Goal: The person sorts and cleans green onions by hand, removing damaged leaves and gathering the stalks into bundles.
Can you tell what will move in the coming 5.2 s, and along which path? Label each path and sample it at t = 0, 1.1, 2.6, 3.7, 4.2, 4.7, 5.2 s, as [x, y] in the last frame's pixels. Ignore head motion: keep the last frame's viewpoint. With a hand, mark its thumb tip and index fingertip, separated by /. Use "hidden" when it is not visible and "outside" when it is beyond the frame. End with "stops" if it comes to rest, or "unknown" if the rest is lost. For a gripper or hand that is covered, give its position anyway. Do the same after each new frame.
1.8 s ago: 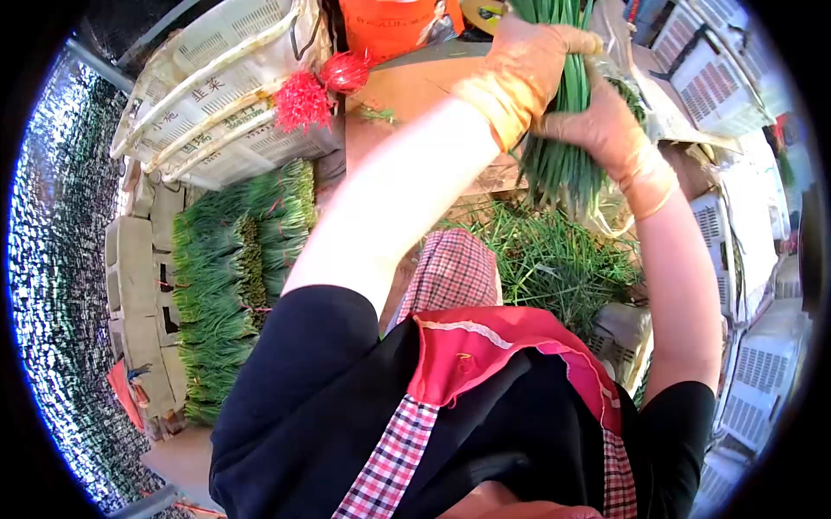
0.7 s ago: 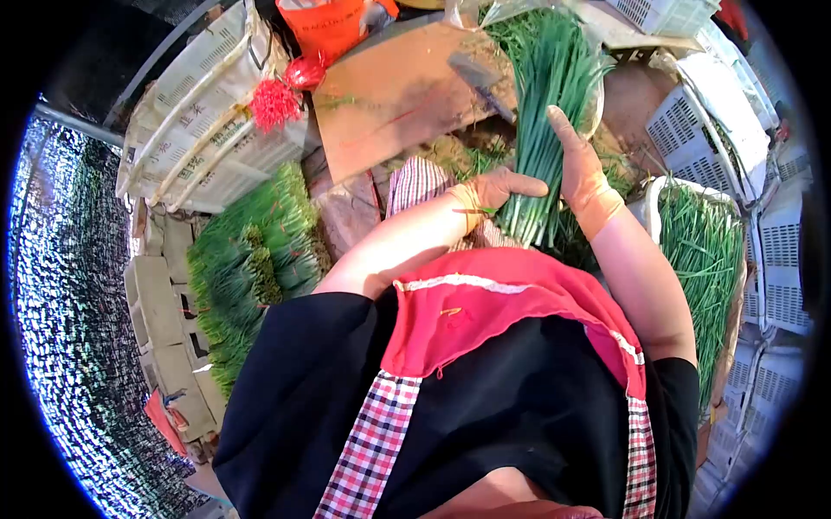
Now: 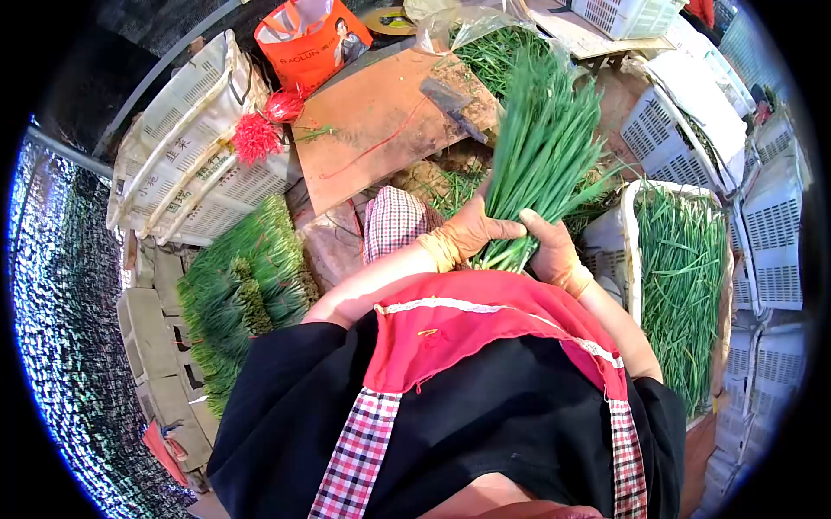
bunch of green onions: [535, 162] [507, 131] [377, 118] [366, 125] [365, 115] [389, 114] [389, 114]
left hand: [525, 232]/[517, 172] [510, 207]/[513, 161] [386, 131]/[351, 126] [338, 141]/[331, 138] [378, 135]/[344, 119] [391, 105]/[360, 94] [571, 135]/[565, 100]
right hand: [526, 214]/[520, 190] [508, 186]/[503, 163] [409, 110]/[414, 110] [359, 110]/[363, 98] [364, 75]/[369, 77] [521, 203]/[521, 197] [636, 360]/[643, 358]

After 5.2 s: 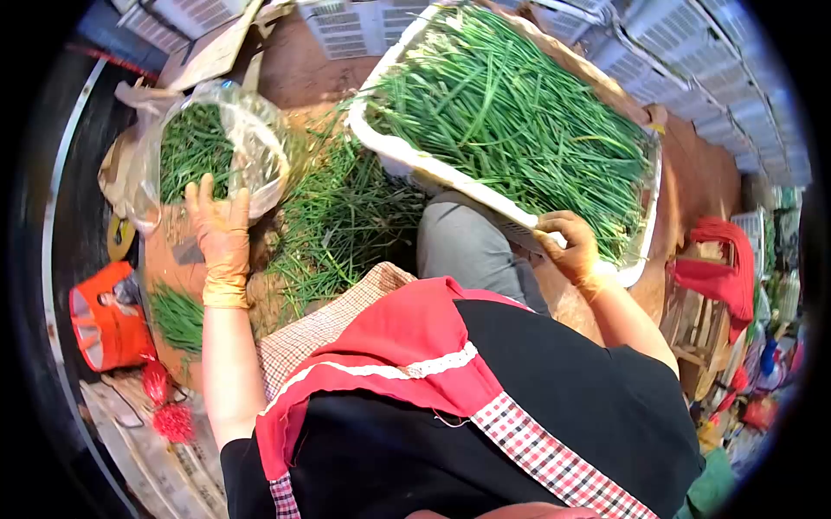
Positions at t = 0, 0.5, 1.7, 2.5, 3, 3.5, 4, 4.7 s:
white crate of green onions: [509, 136] [519, 144] [496, 116] stops
bunch of green onions: hidden hidden hidden hidden hidden [497, 51] [503, 44] [514, 42]
left hand: [242, 196]/[208, 178] [350, 158]/[320, 126] [492, 91]/[493, 56] [498, 76]/[520, 25] [483, 86]/[493, 38] [479, 64]/[484, 5] [444, 19]/outside outside/[486, 13]
right hand: [536, 236]/[539, 227] [585, 252]/[593, 221] [491, 52]/[501, 37] [497, 81]/[498, 57] [478, 23]/[479, 22] [498, 39]/[488, 29] [491, 54]/[489, 37] [507, 53]/[496, 29]

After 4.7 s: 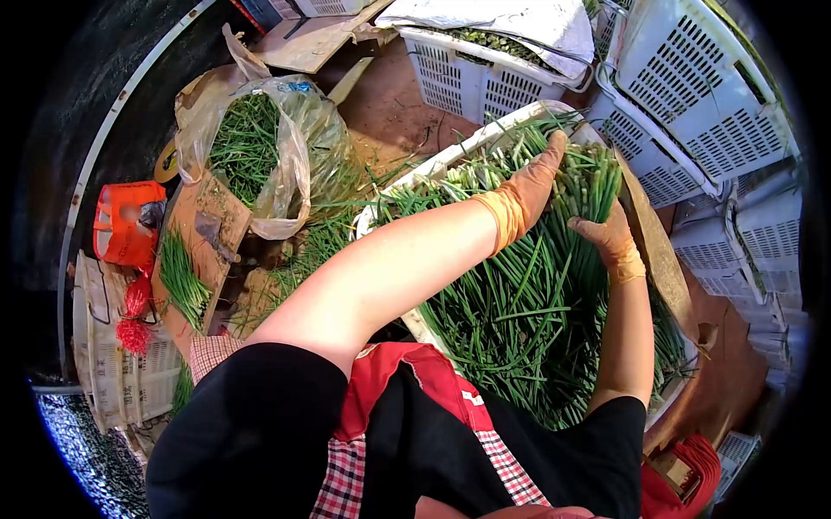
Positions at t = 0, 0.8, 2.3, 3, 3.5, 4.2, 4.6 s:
bunch of green onions: [591, 214] [654, 257] [193, 290] [126, 178] [149, 187] [116, 221] [106, 274]
left hand: [558, 134]/[579, 156] [661, 308]/[652, 221] [175, 270]/[188, 247] [151, 211]/[131, 186] [163, 197]/[147, 173] [86, 225]/[85, 200] [69, 240]/[69, 231]
right hand: [575, 224]/[584, 180] [625, 255]/[651, 230] [207, 241]/[156, 231] [124, 206]/[127, 186] [146, 206]/[147, 192] [137, 219]/[125, 202] [223, 284]/[241, 250]

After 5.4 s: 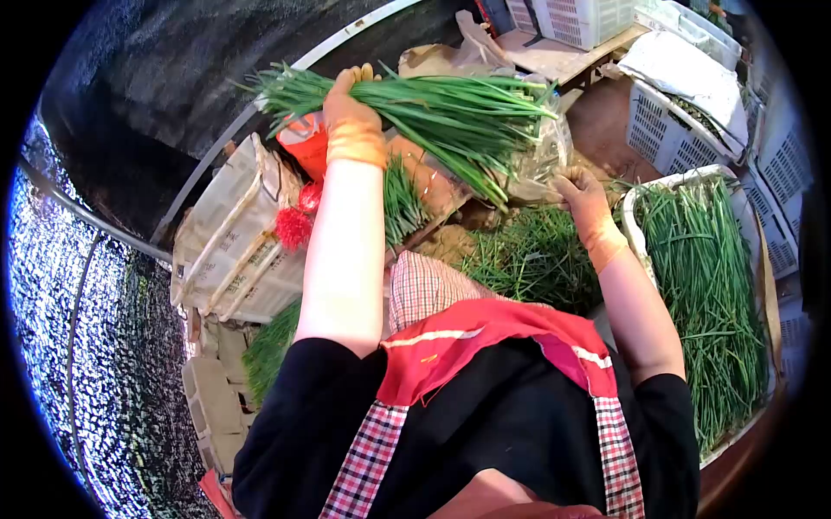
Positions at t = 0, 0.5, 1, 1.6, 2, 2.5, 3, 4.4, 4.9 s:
bunch of green onions: [422, 114] [436, 124] [421, 133] [408, 153] [396, 155] [396, 160] [400, 160] [445, 128] [456, 114]
left hand: [343, 71]/[348, 70] [355, 80]/[352, 70] [336, 89]/[329, 82] [338, 102]/[334, 82] [325, 108]/[323, 88] [334, 111]/[334, 88] [346, 113]/[343, 92] [381, 92]/[386, 70] [400, 54]/[405, 55]
right hand: [555, 174]/[554, 171] [543, 191]/[537, 184] [553, 202]/[549, 179] [546, 186]/[545, 179] [561, 172]/[555, 152] [553, 193]/[547, 156] [560, 212]/[550, 182] [521, 220]/[539, 218] [525, 129]/[515, 138]

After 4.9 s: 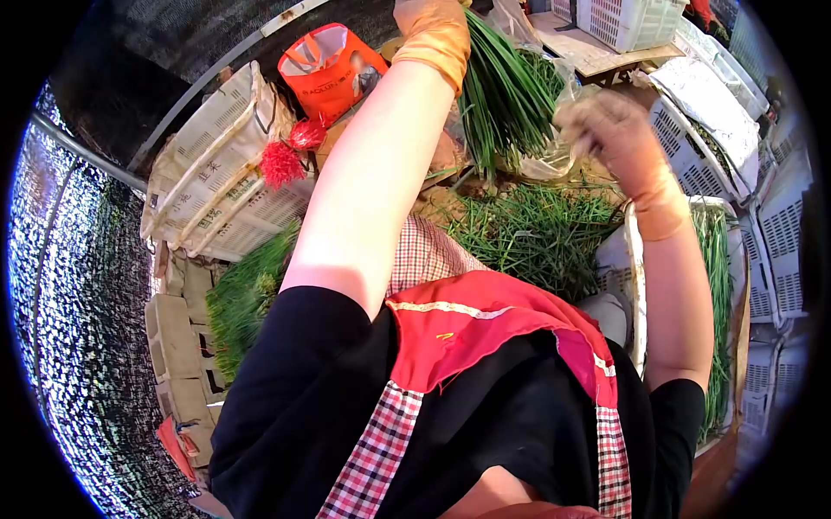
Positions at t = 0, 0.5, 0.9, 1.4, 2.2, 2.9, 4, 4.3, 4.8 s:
bunch of green onions: [493, 75] [508, 79] [510, 77] [505, 71] [481, 76] [474, 90] [476, 103] [470, 105] [463, 103]
left hand: outside/[454, 2] [469, 2]/[472, 3] [468, 0]/outside outside outside [389, 28]/[396, 27] [398, 37]/[406, 35] [398, 35]/[405, 33] [386, 38]/[394, 37]
right hand: [579, 111]/[566, 116] [545, 159]/[570, 140] [576, 179]/[584, 178] [566, 146]/[560, 149] [595, 128]/[589, 124] [594, 128]/[596, 109] [590, 128]/[587, 108] [580, 166]/[568, 128] [597, 162]/[581, 144]

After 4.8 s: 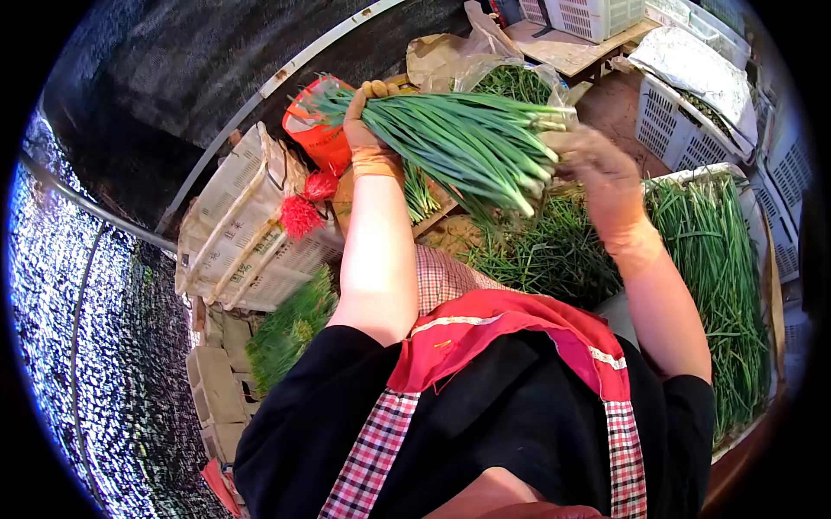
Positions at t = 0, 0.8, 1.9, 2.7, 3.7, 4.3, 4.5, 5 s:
bunch of green onions: [441, 136] [422, 140] [408, 140] [419, 163] [423, 145] [419, 151] [422, 154] [423, 157]
left hand: [360, 91]/[366, 89] [331, 97]/[342, 93] [304, 101]/[304, 92] [352, 116]/[356, 104] [322, 110]/[327, 108] stops
right hand: [562, 163]/[541, 151] [597, 189]/[594, 185] [608, 241]/[612, 242] [595, 235]/[605, 237] [547, 179]/[546, 161] [584, 229]/[596, 202] [534, 202]/[529, 175] [527, 197]/[522, 185]

